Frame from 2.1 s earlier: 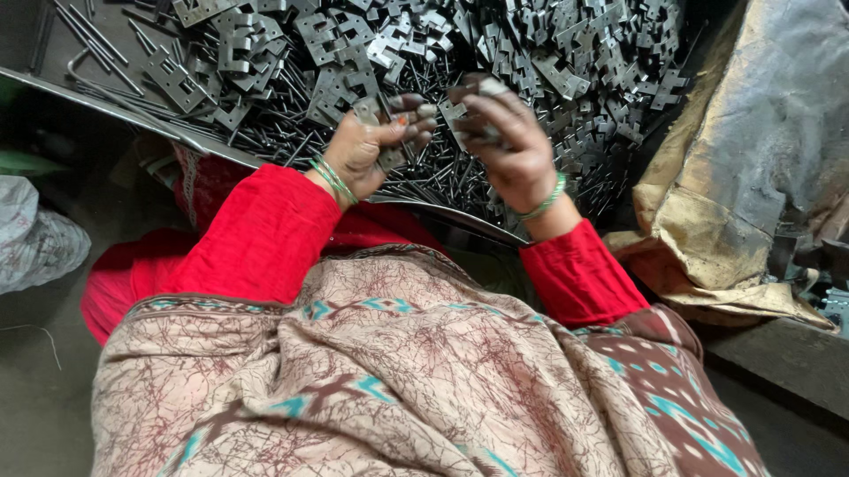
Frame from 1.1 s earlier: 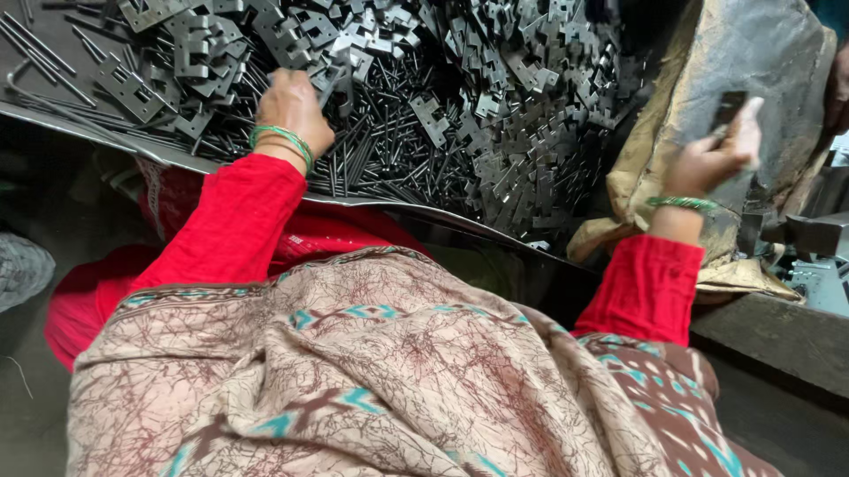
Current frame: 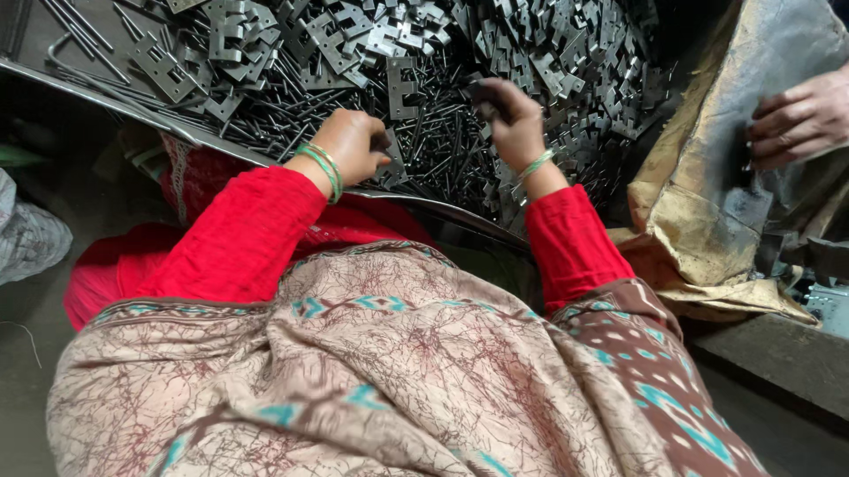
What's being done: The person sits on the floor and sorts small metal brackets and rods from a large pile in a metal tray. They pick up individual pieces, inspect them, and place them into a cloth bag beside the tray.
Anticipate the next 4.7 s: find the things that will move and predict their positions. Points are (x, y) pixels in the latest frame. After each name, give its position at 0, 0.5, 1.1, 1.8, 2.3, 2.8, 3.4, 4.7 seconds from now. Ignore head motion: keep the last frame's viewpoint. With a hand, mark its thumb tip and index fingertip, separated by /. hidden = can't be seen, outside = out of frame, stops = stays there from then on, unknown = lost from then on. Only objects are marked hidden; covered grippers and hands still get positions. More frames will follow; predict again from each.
steel hinge leaf: hidden (334, 64) (380, 128) (441, 129) (747, 153) (751, 164) stops
steel hinge leaf: (484, 103) (443, 108) (511, 137) (456, 124) (754, 151) (758, 165) stops
steel hinge leaf: hidden hidden hidden hidden hidden (335, 122) (335, 112) (812, 55)
steel hinge leaf: hidden hidden hidden hidden hidden (494, 115) (496, 125) (822, 57)
steel hinge leaf: (393, 156) (393, 162) (393, 162) (393, 162) (393, 162) (393, 162) (393, 162) (416, 171)
left hand: (389, 160)/(386, 144) (348, 109)/(351, 51) (394, 144)/(415, 92) (402, 104)/(420, 108) (314, 128)/(312, 130) (350, 132)/(338, 120) (362, 100)/(368, 91) (423, 176)/(418, 161)
right hand: (488, 105)/(485, 80) (461, 130)/(445, 101) (516, 159)/(517, 128) (470, 145)/(467, 110) (755, 166)/(771, 142) (502, 143)/(485, 113) (507, 147)/(515, 140) (598, 131)/(588, 104)

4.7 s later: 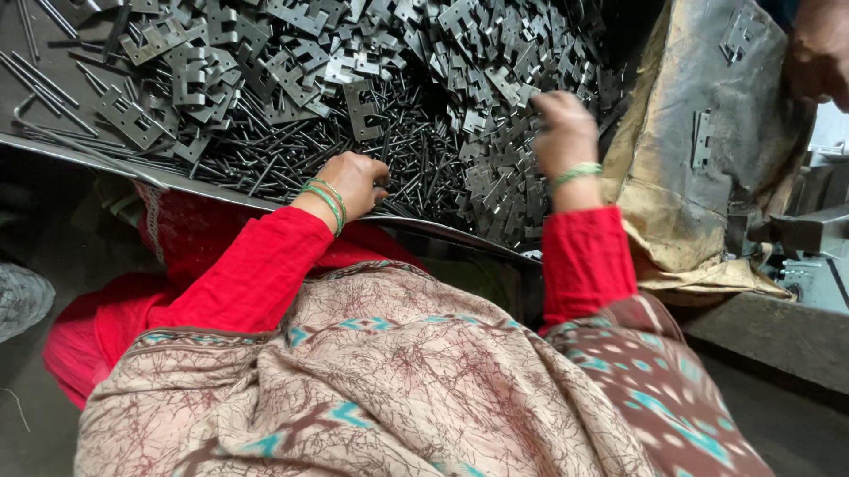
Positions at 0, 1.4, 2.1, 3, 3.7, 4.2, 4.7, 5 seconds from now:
steel hinge leaf: (381, 189) (288, 115) (279, 140) (739, 152) (700, 156) stops
steel hinge leaf: hidden (388, 123) (395, 126) (750, 153) (709, 156) stops
steel hinge leaf: hidden hidden hidden hidden hidden hidden (424, 125) (463, 155)
steel hinge leaf: hidden hidden hidden (413, 117) (413, 117) (362, 130) (367, 144) (366, 144)
left hand: (388, 192)/(382, 179) (294, 109)/(306, 106) (309, 108)/(314, 105) (348, 130)/(337, 68) (322, 100)/(322, 87) (364, 145)/(347, 131) (361, 152)/(354, 135) (347, 134)/(348, 130)
right hand: (553, 128)/(539, 104) (397, 153)/(393, 142) (431, 146)/(425, 112) (717, 153)/(751, 131) (452, 133)/(432, 101) (415, 135)/(393, 100) (424, 135)/(423, 119) (456, 170)/(455, 143)

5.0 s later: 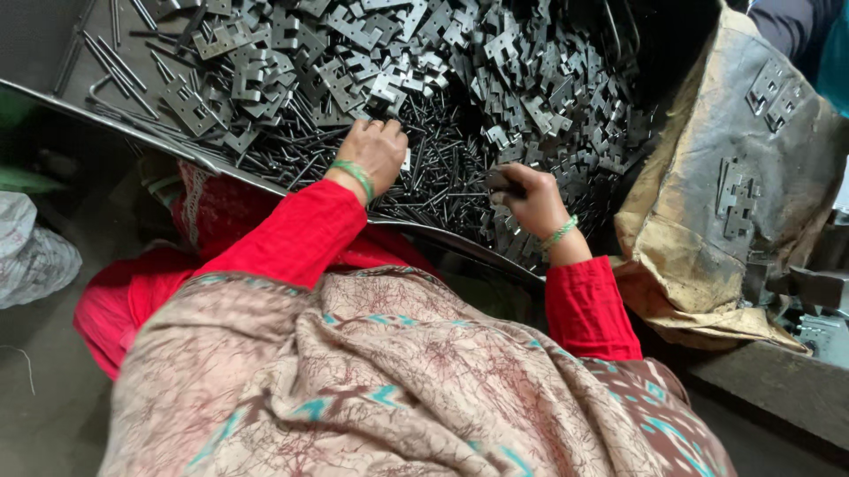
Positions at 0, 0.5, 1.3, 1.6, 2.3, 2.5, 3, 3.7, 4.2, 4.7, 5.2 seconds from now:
steel hinge leaf: (501, 183) (469, 167) (487, 146) (530, 150) (772, 173) (732, 186) (717, 193) stops
steel hinge leaf: (405, 160) (345, 145) hidden hidden hidden hidden hidden hidden hidden hidden hidden
steel hinge leaf: hidden hidden hidden hidden hidden hidden hidden hidden hidden (340, 144) (358, 165)
steel hinge leaf: hidden hidden hidden hidden hidden hidden hidden (446, 146) (442, 139) (457, 167) (531, 155)
left hand: (389, 149)/(390, 146) (343, 116)/(355, 117) (406, 128)/(386, 47) (350, 81)/(359, 56) (392, 182)/(392, 153) (394, 177)/(396, 172) (367, 107)/(346, 83) (333, 142)/(333, 139) (325, 145)/(335, 138) (327, 97)/(339, 105) (372, 136)/(382, 133)
right hand: (491, 196)/(493, 169) (471, 164)/(469, 138) (514, 171)/(508, 141) (539, 172)/(533, 145) (715, 185)/(751, 161) (692, 197)/(723, 166) (507, 228)/(514, 190) (500, 200)/(499, 178) (441, 160)/(457, 113) (462, 161)/(465, 144) (542, 138)/(524, 129)

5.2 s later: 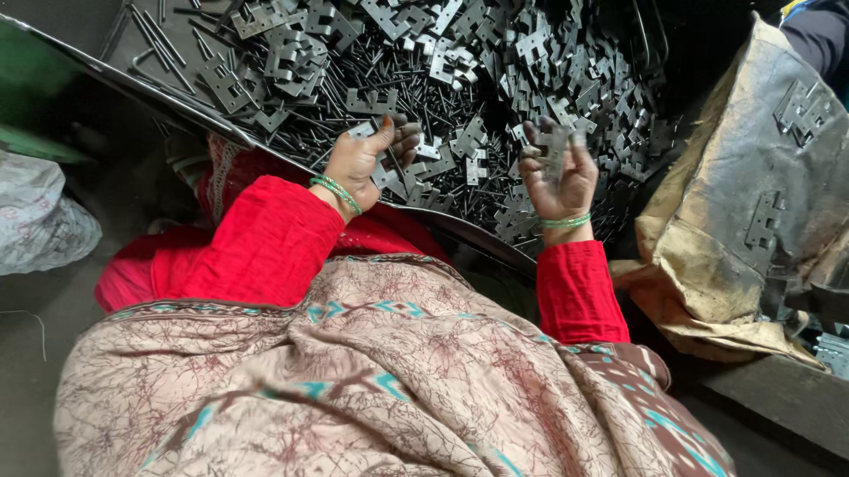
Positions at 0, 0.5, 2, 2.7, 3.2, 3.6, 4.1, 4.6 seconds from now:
steel hinge leaf: (374, 152) (399, 178) hidden hidden hidden hidden hidden hidden
steel hinge leaf: (554, 150) (410, 183) hidden hidden hidden hidden hidden hidden
steel hinge leaf: hidden hidden hidden (386, 157) (374, 131) (464, 147) (750, 176) (743, 205)
steel hinge leaf: hidden hidden (467, 123) (493, 171) (496, 145) (475, 140) (756, 171) (751, 206)
left hand: (390, 122)/(400, 119) (367, 132)/(416, 151) (388, 106)/(384, 101) (370, 156)/(374, 143) (396, 123)/(405, 118) (450, 128)/(465, 138) (392, 174)/(365, 144) (396, 142)/(386, 134)
right hand: (567, 133)/(548, 122) (416, 202)/(408, 159) (474, 149)/(454, 122) (484, 180)/(496, 166) (494, 156)/(497, 123) (475, 162)/(476, 120) (755, 199)/(775, 163) (473, 139)/(478, 98)

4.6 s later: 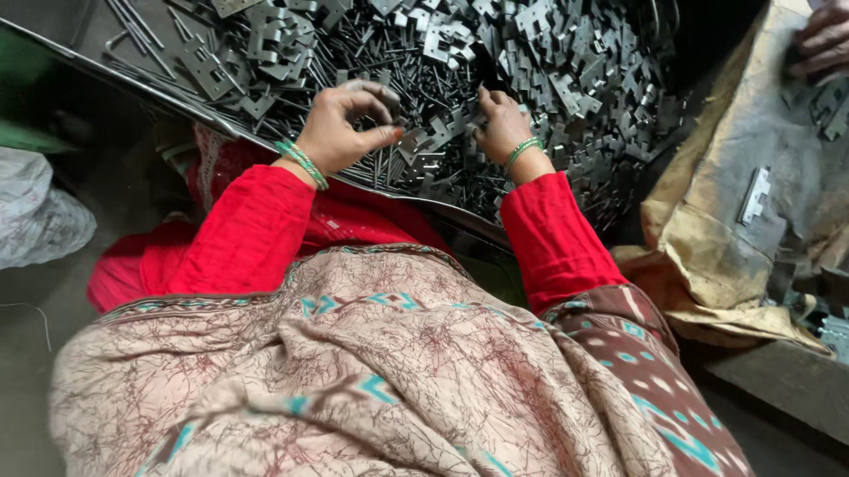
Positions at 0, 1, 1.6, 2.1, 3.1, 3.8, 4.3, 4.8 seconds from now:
steel hinge leaf: hidden (375, 84) (442, 142) (762, 161) hidden hidden hidden hidden
steel hinge leaf: (471, 119) (537, 144) (453, 148) (769, 156) hidden hidden hidden hidden
steel hinge leaf: hidden hidden hidden hidden (380, 132) (374, 97) (429, 165) (503, 131)
steel hinge leaf: hidden hidden hidden hidden (517, 155) (522, 135) (439, 139) (515, 126)
left hand: (397, 135)/(388, 127) (368, 100)/(362, 90) (444, 106)/(459, 118) (408, 163)/(406, 164) (367, 125)/(367, 125) (392, 98)/(395, 102) (420, 124)/(445, 147) (472, 137)/(481, 127)
right hand: (477, 130)/(482, 89) (544, 135)/(551, 118) (454, 148)/(453, 107) (772, 186)/(802, 149) (511, 156)/(510, 141) (532, 146)/(533, 120) (432, 186)/(430, 142) (522, 148)/(525, 109)

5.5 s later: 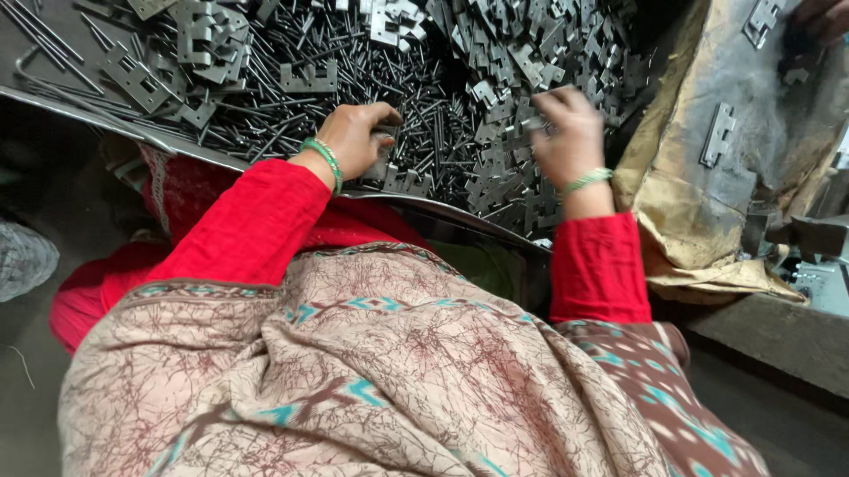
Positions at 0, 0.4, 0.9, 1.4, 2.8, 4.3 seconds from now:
steel hinge leaf: hidden (335, 134) (251, 65) (343, 120) (643, 105) hidden
steel hinge leaf: hidden hidden (484, 140) (461, 143) (655, 103) hidden
left hand: (390, 140)/(398, 124) (328, 135)/(335, 125) (270, 81)/(272, 15) (342, 127)/(338, 113) (319, 112)/(316, 88) (335, 142)/(327, 127)
right hand: (537, 124)/(540, 100) (485, 102)/(484, 87) (469, 141)/(482, 139) (472, 163)/(466, 136) (639, 131)/(666, 97) (485, 189)/(481, 172)

